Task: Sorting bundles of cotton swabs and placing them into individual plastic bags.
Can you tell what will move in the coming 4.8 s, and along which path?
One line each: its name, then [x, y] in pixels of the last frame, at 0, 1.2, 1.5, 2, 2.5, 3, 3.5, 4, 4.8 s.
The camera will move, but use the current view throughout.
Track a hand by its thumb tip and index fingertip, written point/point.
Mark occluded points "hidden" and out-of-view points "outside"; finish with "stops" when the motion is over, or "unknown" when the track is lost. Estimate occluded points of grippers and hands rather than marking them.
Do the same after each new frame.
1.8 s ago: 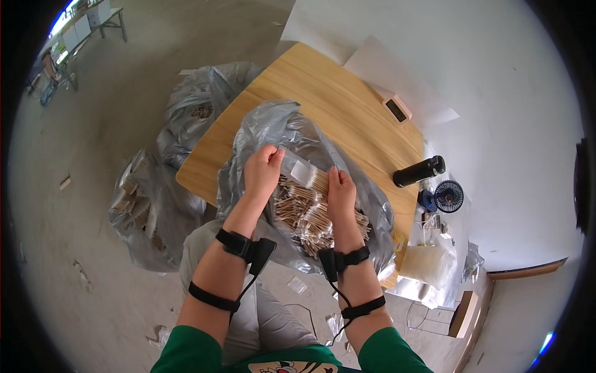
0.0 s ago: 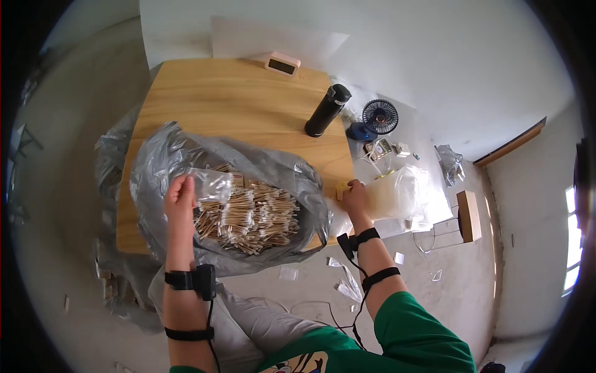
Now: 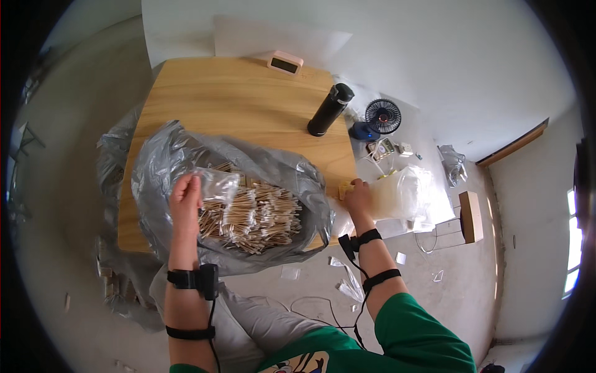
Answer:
clear plastic bag: [218, 186] [340, 217] [340, 217] [340, 217] hidden hidden hidden hidden hidden
clear plastic swab packet: hidden hidden hidden hidden [218, 182] [231, 185] [236, 194] [240, 201] [241, 201]
pile of loose cotton swabs: [251, 214] [240, 208] [232, 207] [221, 203] [212, 204] [193, 214] stops
left hand: [196, 178]/[200, 175] [236, 213]/[237, 192] [211, 210]/[213, 193] [199, 203]/[203, 190] [197, 209]/[194, 188] [221, 189]/[220, 196] [225, 194]/[230, 203] [244, 204]/[241, 208] [241, 211]/[236, 211]
right hand: [348, 191]/[353, 182] [347, 211]/[349, 201] [265, 216]/[263, 201] [227, 212]/[226, 204] [223, 185]/[229, 168] [241, 194]/[245, 185] [253, 199]/[243, 193] [248, 213]/[247, 200] [249, 203]/[252, 193]

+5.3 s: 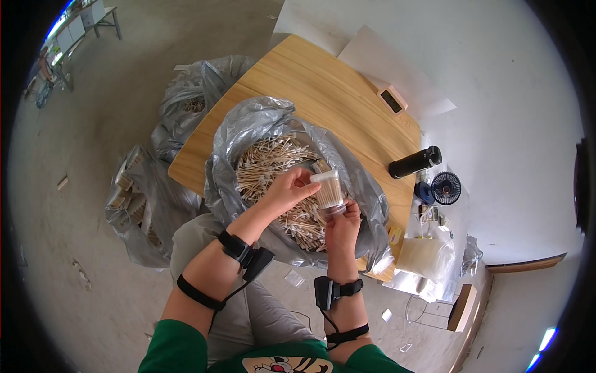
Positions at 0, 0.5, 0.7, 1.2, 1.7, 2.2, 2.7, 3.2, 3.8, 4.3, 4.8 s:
clear plastic swab packet: [328, 191] [319, 195] [317, 196] [314, 203] [308, 203] [302, 187] [314, 199] [302, 184] [276, 165] [266, 147] [268, 154]
yellow paper label: hidden hidden hidden hidden hidden hidden hidden [302, 186] [277, 166] [274, 170] [321, 194]
left hand: [319, 186]/[314, 181] [322, 195]/[318, 188] [321, 191]/[318, 188] [320, 184]/[313, 189] [315, 179]/[303, 185] [295, 160]/[288, 172] [310, 176]/[297, 185] [295, 163]/[281, 172] [277, 148]/[264, 156] [259, 132]/[248, 143] [258, 135]/[247, 147]
right hand: [334, 206]/[343, 199] [328, 196]/[329, 192] [326, 196]/[328, 194] [336, 193]/[337, 197] [327, 192]/[330, 192] [327, 191]/[314, 189] [338, 190]/[328, 193] [337, 187]/[327, 194] [345, 187]/[337, 193] [281, 186]/[284, 169] [330, 197]/[329, 188]

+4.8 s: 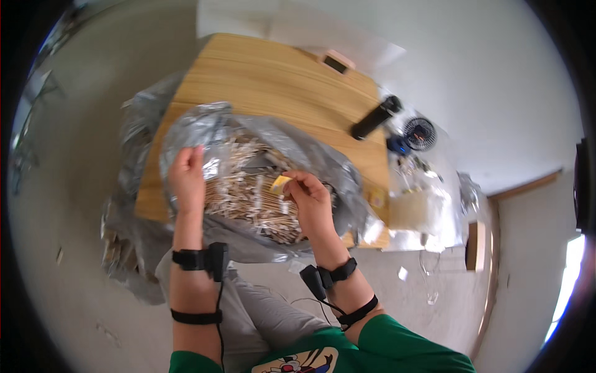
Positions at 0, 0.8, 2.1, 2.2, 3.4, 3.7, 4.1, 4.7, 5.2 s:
clear plastic swab packet: [215, 162] [280, 185] [374, 230] [375, 230] [372, 228] [372, 228] hidden hidden hidden
yellow paper label: [280, 185] [378, 198] stops
clear plastic swab packet: hidden hidden hidden hidden hidden hidden [283, 158] [284, 151] [303, 196]
left hand: [200, 148]/[194, 163] [267, 165]/[268, 173] [281, 193]/[277, 175] [287, 198]/[284, 177] [256, 178]/[258, 162] [251, 190]/[256, 177] [274, 188]/[278, 171] [266, 197]/[272, 182] [287, 193]/[279, 197]
right hand: [291, 184]/[287, 176] [385, 195]/[389, 187] [349, 225]/[355, 205] [348, 225]/[355, 205] [260, 200]/[262, 173] [298, 209]/[293, 195] [300, 183]/[288, 164] [295, 162]/[294, 138] [314, 192]/[318, 177]

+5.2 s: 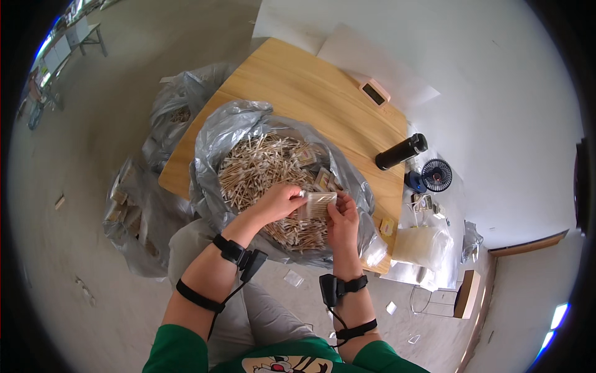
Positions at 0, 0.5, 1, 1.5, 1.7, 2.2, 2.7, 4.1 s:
clear plastic swab packet: [319, 205] [314, 214] [316, 217] [315, 215] [317, 214] [317, 214] [319, 204] [308, 213]
left hand: [305, 199]/[297, 202] [314, 214]/[308, 214] [315, 216]/[309, 213] [312, 216]/[308, 213] [311, 216]/[309, 213] [310, 219]/[305, 214] [314, 201]/[310, 202] [309, 196]/[305, 197]
right hand: [329, 204]/[335, 192] [316, 220]/[321, 211] [323, 219]/[330, 210] [316, 221]/[323, 211] [325, 219]/[333, 209] [324, 219]/[331, 209] [334, 215]/[338, 213] [325, 201]/[328, 202]

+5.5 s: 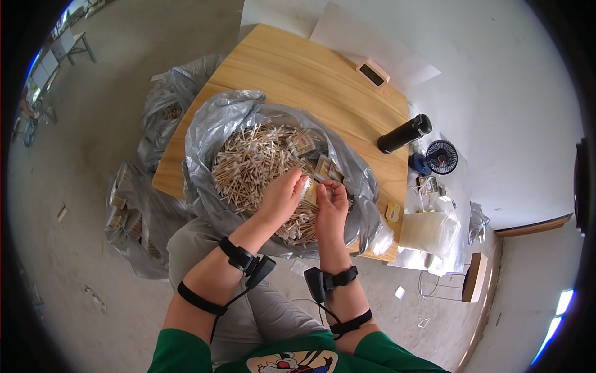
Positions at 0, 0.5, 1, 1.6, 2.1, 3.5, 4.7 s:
clear plastic swab packet: [310, 192] [314, 195] [313, 195] [285, 178] [274, 162] [330, 215] hidden
yellow paper label: hidden hidden hidden [321, 195] [313, 192] [393, 212] [393, 212]
left hand: [306, 178]/[295, 184] [302, 179]/[294, 184] [302, 177]/[297, 182] [270, 158]/[266, 159] [259, 148]/[255, 152] [317, 190]/[319, 194] [309, 216]/[317, 193]
right hand: [322, 185]/[322, 185] [316, 190]/[323, 185] [337, 191]/[330, 193] [338, 189]/[332, 194] [317, 194]/[325, 193] [344, 224]/[353, 214] [391, 222]/[393, 213]

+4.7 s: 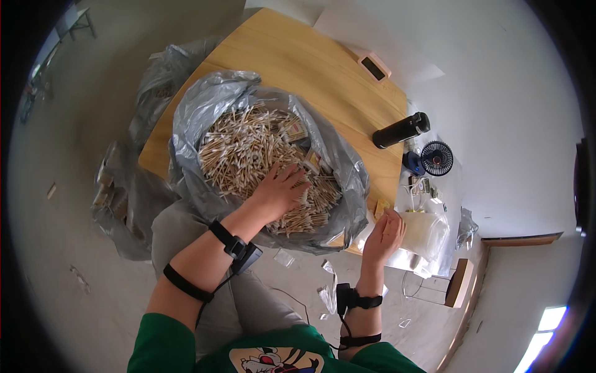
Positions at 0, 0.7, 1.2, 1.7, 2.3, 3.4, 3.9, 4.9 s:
clear plastic swab packet: hidden [338, 168] [320, 188] [312, 192] [312, 187] [308, 184] [303, 191] [303, 180]
left hand: [298, 205]/[307, 182] [295, 188]/[299, 172] [300, 183]/[297, 186] [301, 191]/[298, 197] [309, 195]/[302, 195] [305, 183]/[299, 177] [305, 181]/[300, 181] [298, 167]/[292, 169]
right hand: [382, 220]/[385, 210] [346, 176]/[351, 168] [329, 193]/[341, 181] [327, 195]/[335, 185] [318, 198]/[326, 185] [321, 187]/[324, 176] [319, 182]/[320, 182] [319, 171]/[322, 172]

